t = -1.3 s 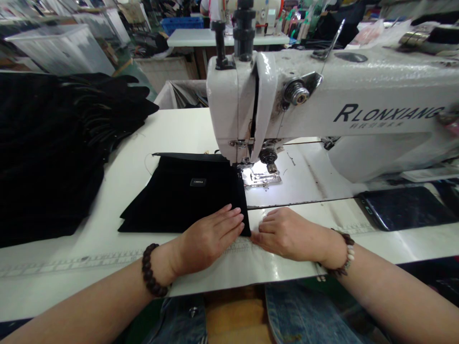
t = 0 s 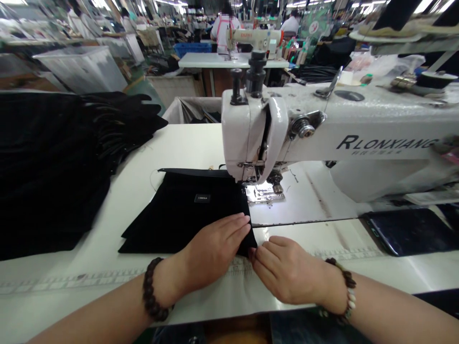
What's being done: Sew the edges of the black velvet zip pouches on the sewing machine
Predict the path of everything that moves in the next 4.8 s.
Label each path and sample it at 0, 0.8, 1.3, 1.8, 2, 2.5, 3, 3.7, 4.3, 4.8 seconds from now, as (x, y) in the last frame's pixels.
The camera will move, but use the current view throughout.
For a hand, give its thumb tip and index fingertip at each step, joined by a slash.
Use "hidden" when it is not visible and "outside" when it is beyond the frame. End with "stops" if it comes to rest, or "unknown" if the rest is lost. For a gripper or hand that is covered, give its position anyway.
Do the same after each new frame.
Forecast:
black velvet zip pouch: (191, 210) (193, 196) (194, 195) (195, 195) (194, 196) (193, 196) (195, 184) (194, 169) (188, 165) (216, 278)
left hand: (235, 238)/(251, 230) (234, 224)/(247, 217) (237, 232)/(244, 230) (239, 232)/(245, 231) (240, 232)/(245, 231) (238, 235)/(243, 237) (235, 216)/(243, 215) (236, 190)/(240, 194) (231, 185)/(233, 182) (235, 233)/(240, 214)
right hand: (255, 267)/(256, 268) (248, 238)/(252, 248) (253, 251)/(253, 251) (255, 247)/(260, 249) (258, 238)/(254, 234) (254, 241)/(251, 239) (255, 228)/(247, 218) (252, 225)/(246, 217) (252, 225)/(246, 217) (259, 223)/(253, 216)

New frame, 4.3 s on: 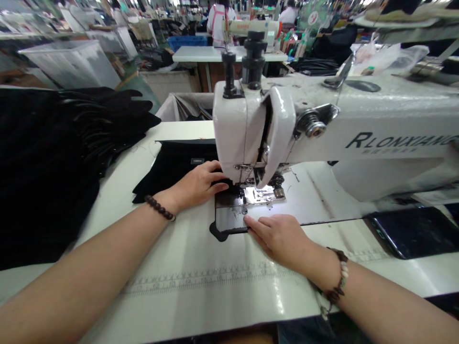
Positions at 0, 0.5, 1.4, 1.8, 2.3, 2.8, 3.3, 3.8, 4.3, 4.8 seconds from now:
black velvet zip pouch: (182, 166) (213, 288) (207, 279) (206, 288) (202, 295) (202, 300) (204, 310) (202, 322) (202, 295) (204, 232)
left hand: (228, 186)/(231, 183) (233, 239)/(239, 217) outside/(253, 343) outside outside outside outside outside outside (244, 319)/(247, 317)
right hand: (252, 229)/(245, 220) (258, 227)/(253, 219) outside outside outside outside outside outside outside (266, 313)/(270, 328)

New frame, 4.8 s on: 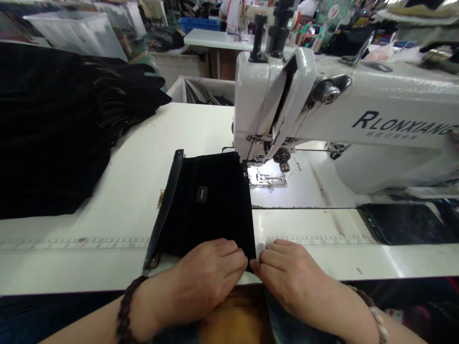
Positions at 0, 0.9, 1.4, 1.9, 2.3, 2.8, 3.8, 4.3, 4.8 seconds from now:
black velvet zip pouch: (208, 203) (210, 158) (209, 140) (206, 139) (189, 159) (205, 243) (188, 229) (189, 222) (194, 191)
left hand: (240, 272)/(243, 275) (237, 196)/(242, 198) (234, 172)/(238, 177) (236, 168)/(242, 175) (225, 185)/(230, 184) (231, 211)/(246, 196) (229, 249)/(243, 221) (239, 259)/(252, 239) (236, 215)/(247, 208)
right hand: (259, 273)/(262, 285) (252, 202)/(247, 199) (248, 195)/(247, 194) (247, 196)/(247, 194) (253, 198)/(253, 198) (258, 206)/(250, 203) (274, 242)/(254, 225) (270, 261)/(253, 249) (256, 219)/(254, 225)

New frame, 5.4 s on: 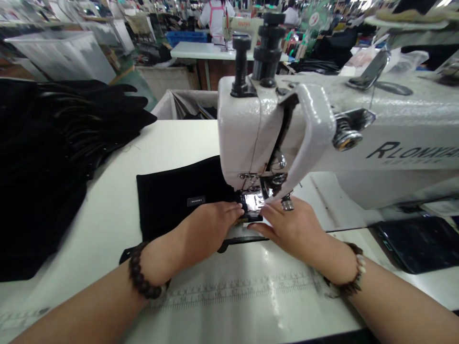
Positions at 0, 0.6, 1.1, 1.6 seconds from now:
left hand: (230, 221)/(243, 212) (230, 221)/(241, 213) (229, 237)/(244, 225) (227, 227)/(241, 214)
right hand: (252, 219)/(264, 219) (264, 219)/(267, 217) (274, 232)/(294, 240) (253, 230)/(252, 217)

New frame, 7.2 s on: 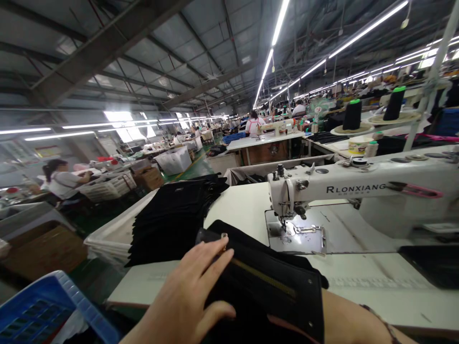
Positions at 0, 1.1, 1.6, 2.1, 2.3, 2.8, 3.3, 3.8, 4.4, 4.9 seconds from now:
black velvet zip pouch: (262, 287) (282, 301) (265, 307) (265, 287) (264, 282) (269, 275) (271, 276) (268, 275) (265, 280) (264, 279)
left hand: (235, 308)/(241, 262) (236, 296)/(245, 271) (217, 297)/(234, 269) unknown

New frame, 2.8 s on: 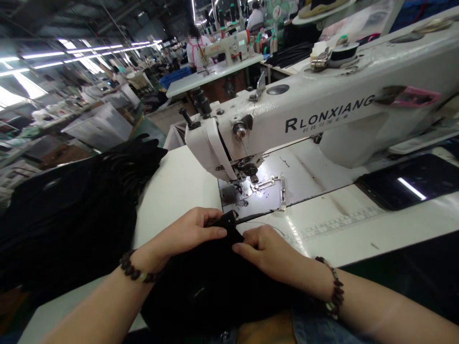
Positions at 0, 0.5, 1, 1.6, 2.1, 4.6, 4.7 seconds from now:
black velvet zip pouch: (212, 282) (215, 282) (210, 284) (205, 294) (205, 289) (214, 233) (215, 234)
left hand: (230, 234)/(231, 232) (230, 228)/(231, 230) (226, 227)/(228, 231) (225, 232)/(226, 235) (227, 229)/(226, 230) (231, 186)/(239, 183) (228, 191)/(238, 187)
right hand: (236, 249)/(255, 261) (236, 244)/(256, 257) (240, 249)/(254, 257) (247, 259)/(239, 257) (248, 266)/(246, 261) (249, 215)/(247, 218) (248, 216)/(247, 218)

